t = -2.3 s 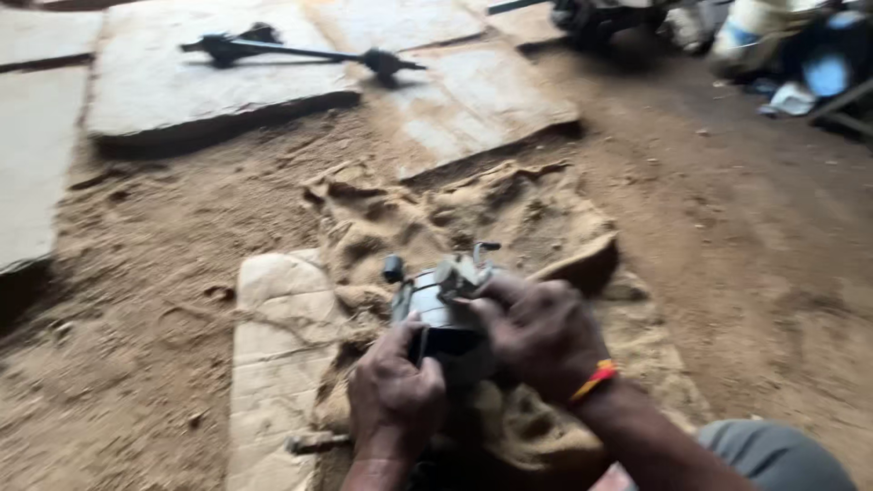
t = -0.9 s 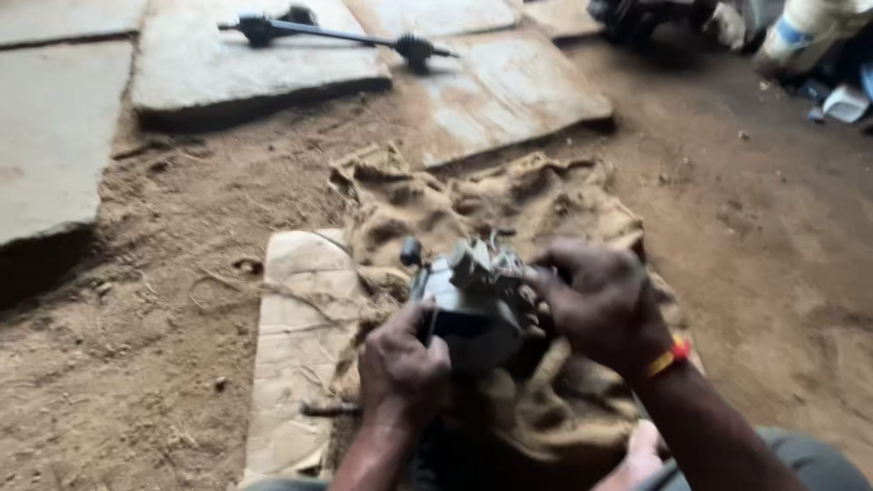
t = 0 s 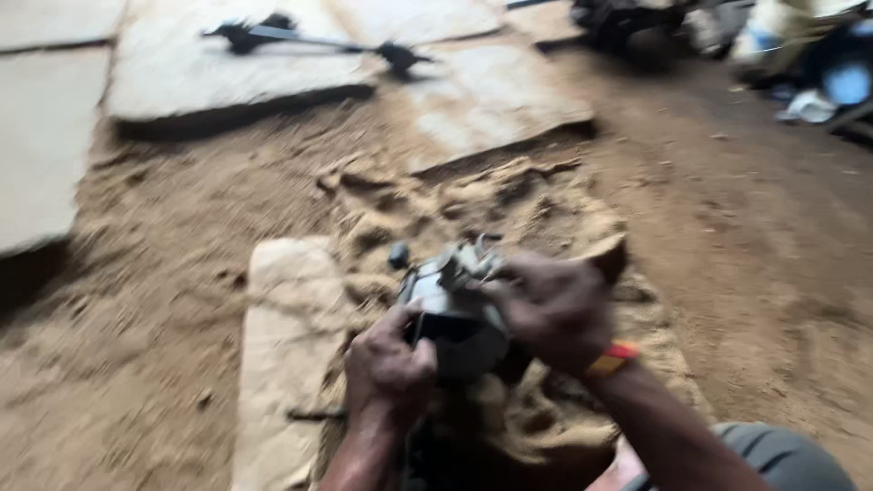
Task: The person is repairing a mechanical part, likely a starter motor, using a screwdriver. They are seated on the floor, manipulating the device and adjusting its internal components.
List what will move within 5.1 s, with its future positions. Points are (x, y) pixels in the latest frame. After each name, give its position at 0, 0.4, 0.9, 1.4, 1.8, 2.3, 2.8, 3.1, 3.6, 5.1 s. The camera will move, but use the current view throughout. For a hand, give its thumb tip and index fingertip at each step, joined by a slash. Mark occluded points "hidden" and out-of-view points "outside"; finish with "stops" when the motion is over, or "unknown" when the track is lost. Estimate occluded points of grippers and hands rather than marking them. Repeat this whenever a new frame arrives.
grey metal motor-like unit with bracket and pipes: (453, 307) (430, 326) (444, 319) (439, 309) (434, 315) (464, 323) (478, 341) (488, 343) (486, 356) (450, 341)
small thin brush with dark handle: (491, 284) (477, 282) (484, 299) (495, 293) (460, 312) (515, 277) (560, 316) (584, 336) (564, 359) (531, 351)
left hand: (416, 347)/(414, 316) (399, 342)/(402, 312) (411, 349)/(406, 307) (405, 345)/(399, 318) (411, 347)/(405, 317) (445, 367)/(444, 330) (484, 383)/(485, 358) (484, 379)/(486, 354) (470, 381)/(474, 335) (403, 305)/(334, 283)
right hand: (475, 291)/(473, 287) (488, 279)/(495, 272) (500, 299)/(499, 298) (485, 292)/(483, 289) (482, 305)/(482, 309) (518, 280)/(516, 282) (549, 365)/(539, 356) (605, 350)/(589, 346) (584, 352)/(577, 349) (547, 359)/(539, 362)

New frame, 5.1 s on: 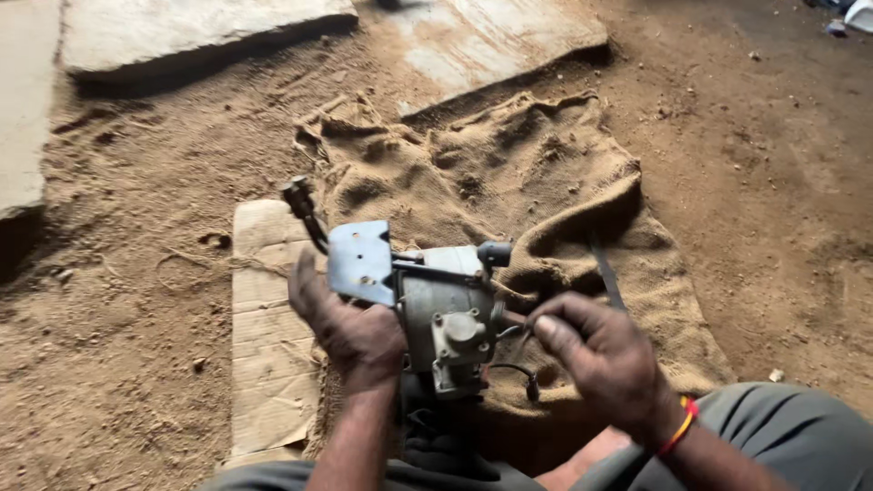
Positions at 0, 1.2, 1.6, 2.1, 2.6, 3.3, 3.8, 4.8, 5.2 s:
grey metal motor-like unit with bracket and pipes: (436, 311) (429, 286) (449, 281) (416, 295) (402, 299) (398, 299) (411, 299) (399, 285) (420, 282)
small thin brush with dark handle: (524, 321) (475, 291) (499, 289) (459, 298) (481, 304) (459, 285) (461, 321) (439, 304) (435, 306)
left hand: (386, 274)/(309, 254) (344, 286)/(372, 260) (380, 247)/(381, 239) (360, 267)/(376, 258) (328, 269)/(361, 250) (324, 274)/(361, 258) (324, 276)/(349, 257) (327, 264)/(344, 257) (336, 259)/(350, 267)
right hand: (541, 329)/(533, 332) (488, 286)/(494, 287) (479, 283)/(484, 275) (474, 295)/(474, 296) (497, 311)/(490, 320) (478, 297)/(473, 303) (458, 314)/(458, 314) (462, 327)/(463, 318) (439, 315)/(450, 315)

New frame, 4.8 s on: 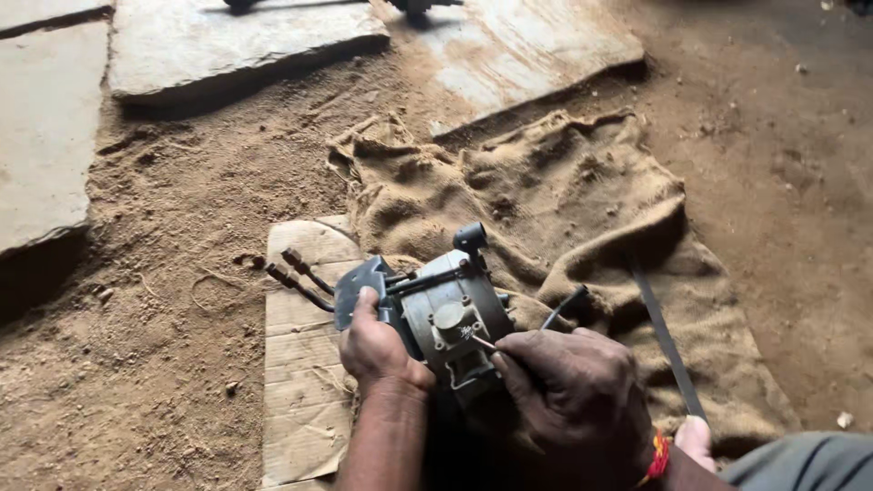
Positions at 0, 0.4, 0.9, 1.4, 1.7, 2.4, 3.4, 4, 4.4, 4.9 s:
grey metal motor-like unit with bracket and pipes: (439, 314) (461, 312) (462, 318) (491, 316) (495, 309) (550, 306) (551, 311) (547, 306) (572, 303) (530, 297)
small thin brush with dark handle: (488, 345) (484, 349) (483, 331) (528, 384) (530, 357) (651, 291) (621, 308) (624, 318) (648, 303) (627, 324)
left hand: (366, 291)/(383, 283) (376, 285)/(389, 292) (394, 286)/(392, 267) (426, 278)/(432, 264) (432, 272)/(430, 257) (532, 257)/(492, 234) (559, 242)/(518, 228) (550, 236)/(490, 202) (569, 242)/(497, 204) (482, 222)/(459, 207)
right hand: (514, 372)/(514, 362) (489, 360)/(502, 360) (487, 346)/(509, 344) (530, 393)/(536, 378) (545, 372)/(562, 370) (669, 309)/(660, 301) (637, 322)/(638, 314) (643, 319)/(644, 311) (640, 320)/(642, 310) (629, 323)/(627, 307)

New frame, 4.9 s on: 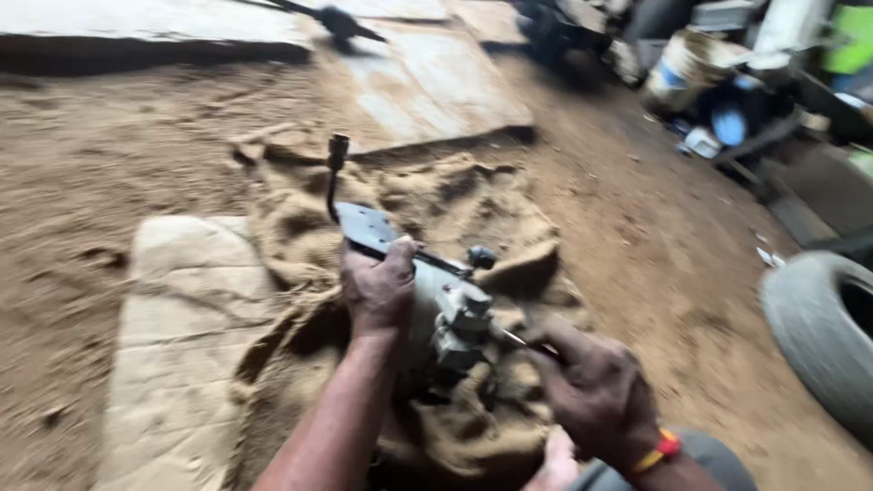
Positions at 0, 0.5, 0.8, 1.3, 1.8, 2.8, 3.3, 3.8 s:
grey metal motor-like unit with bracket and pipes: (436, 314) (430, 303) (431, 294) (420, 305) (431, 295) (427, 295) (439, 297) (430, 303)
small thin brush with dark handle: (525, 344) (543, 336) (476, 311) (497, 316) (532, 308) (478, 306) (473, 298) (459, 306)
left hand: (405, 233)/(381, 215) (397, 233)/(385, 229) (399, 227)/(376, 215) (394, 226)/(385, 221) (390, 222)/(370, 209) (397, 228)/(384, 221) (407, 234)/(379, 218) (413, 228)/(370, 207)
right hand: (527, 342)/(526, 328) (547, 342)/(540, 335) (503, 336)/(500, 330) (508, 326)/(503, 317) (530, 310)/(521, 308) (511, 323)/(510, 317) (476, 310)/(477, 301) (450, 308)/(461, 297)

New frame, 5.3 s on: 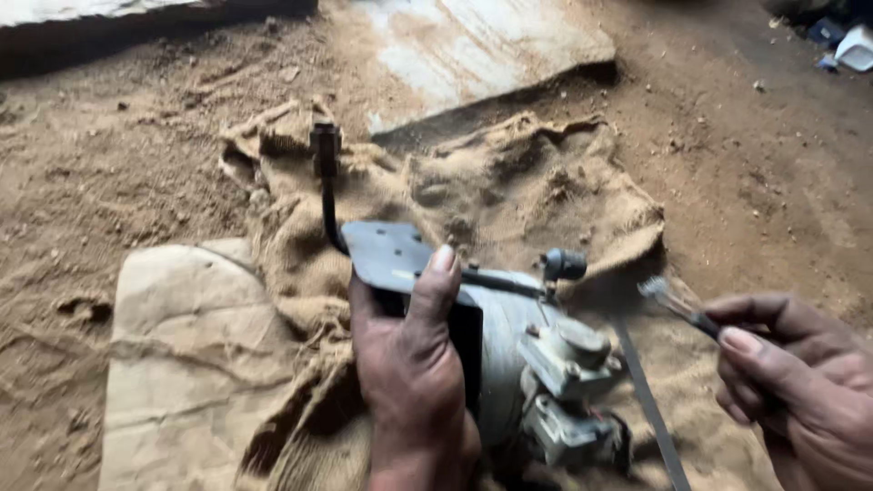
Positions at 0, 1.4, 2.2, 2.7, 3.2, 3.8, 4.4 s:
grey metal motor-like unit with bracket and pipes: (505, 357) (494, 395) (498, 392) (488, 404) (459, 401) (464, 394) (462, 401)
small thin brush with dark handle: (698, 319) (642, 413) (589, 488) (571, 453) (533, 451) (591, 451) outside
left hand: (440, 258)/(414, 232) (420, 302)/(366, 261) (430, 298)/(360, 262) (420, 301)/(367, 269) (395, 303)/(331, 263) (381, 296)/(344, 257) (388, 291)/(250, 273)
right hand: (741, 333)/(721, 313) (657, 460)/(625, 422) outside/(564, 484) (575, 487)/(575, 457) (536, 471)/(543, 438) outside/(619, 468) outside

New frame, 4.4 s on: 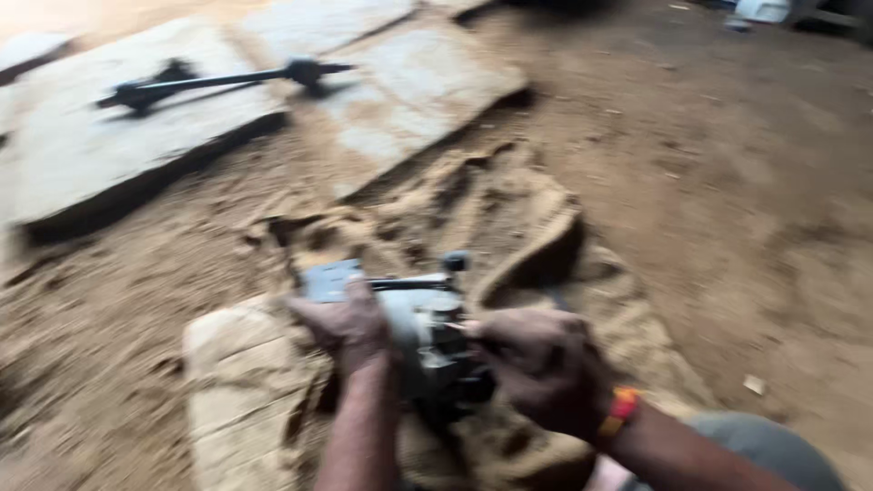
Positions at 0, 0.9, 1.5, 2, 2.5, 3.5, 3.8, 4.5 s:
grey metal motor-like unit with bracket and pipes: (416, 334) (419, 325) (412, 325) (420, 328) (419, 331) (387, 326) (391, 325) (390, 335)
small thin brush with dark handle: (467, 329) (483, 300) (513, 269) (510, 275) (482, 314) (437, 337) (443, 339) (471, 324)
left hand: (347, 275)/(266, 285) (391, 251)/(391, 266) (398, 259)/(394, 263) (409, 250)/(398, 270) (398, 265)/(387, 262) (336, 284)/(310, 251) (331, 283)/(306, 249) (309, 297)/(289, 268)
right hand: (465, 344)/(470, 329) (492, 310)/(483, 300) (521, 276)/(515, 279) (510, 274)/(510, 279) (479, 311)/(472, 312) (448, 350)/(435, 338) (446, 340)/(428, 339) (464, 333)/(450, 332)

